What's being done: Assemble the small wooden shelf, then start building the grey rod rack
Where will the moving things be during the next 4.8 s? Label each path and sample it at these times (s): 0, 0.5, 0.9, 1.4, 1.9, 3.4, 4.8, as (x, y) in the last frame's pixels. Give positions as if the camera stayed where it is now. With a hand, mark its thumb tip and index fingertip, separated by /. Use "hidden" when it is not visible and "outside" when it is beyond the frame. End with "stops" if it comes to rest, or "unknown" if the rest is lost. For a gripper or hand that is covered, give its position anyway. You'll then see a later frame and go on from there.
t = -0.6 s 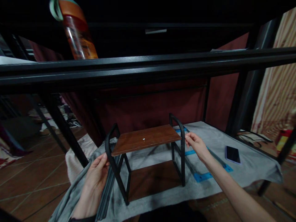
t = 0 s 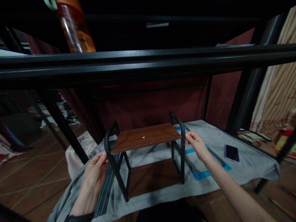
left hand: (109, 152)/(107, 153) (108, 153)/(106, 153) (108, 154)/(107, 152) (113, 138)/(113, 139) (116, 132)/(116, 137) (118, 132)/(117, 136) unknown
right hand: (185, 134)/(186, 139) (186, 137)/(185, 139) (185, 136)/(186, 138) (177, 123)/(178, 126) (171, 122)/(172, 126) stops

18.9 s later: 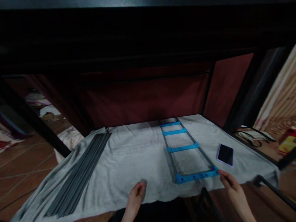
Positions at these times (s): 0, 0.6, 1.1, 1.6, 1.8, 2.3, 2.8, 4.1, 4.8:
grey ladder frame with blue crossbars: (183, 147) (183, 147) (183, 148) (183, 148) (182, 146) (149, 154) (131, 160) (127, 162) (127, 161)
left hand: (146, 185)/(146, 186) (111, 187)/(108, 180) (159, 166)/(160, 167) unknown
right hand: (223, 178)/(220, 173) (185, 172)/(183, 169) (205, 156)/(205, 151) (203, 154)/(202, 155) (204, 153)/(204, 154) (169, 162)/(169, 161) (150, 171)/(149, 169) (147, 173)/(147, 167) (145, 165)/(145, 157)

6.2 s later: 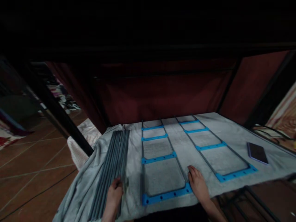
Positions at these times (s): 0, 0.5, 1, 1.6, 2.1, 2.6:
grey rod: (122, 170) (177, 163) (209, 134) (201, 106) (192, 106) (190, 91)
left hand: (122, 180)/(122, 177) (167, 192)/(166, 185) (138, 166)/(138, 161) (137, 167)/(140, 159) (139, 167)/(141, 160) (140, 166)/(142, 157)
right hand: (190, 175)/(187, 168) (179, 175)/(174, 171) (191, 150)/(191, 149) (182, 133)/(184, 132) (176, 129)/(178, 128) (169, 124)/(170, 124)

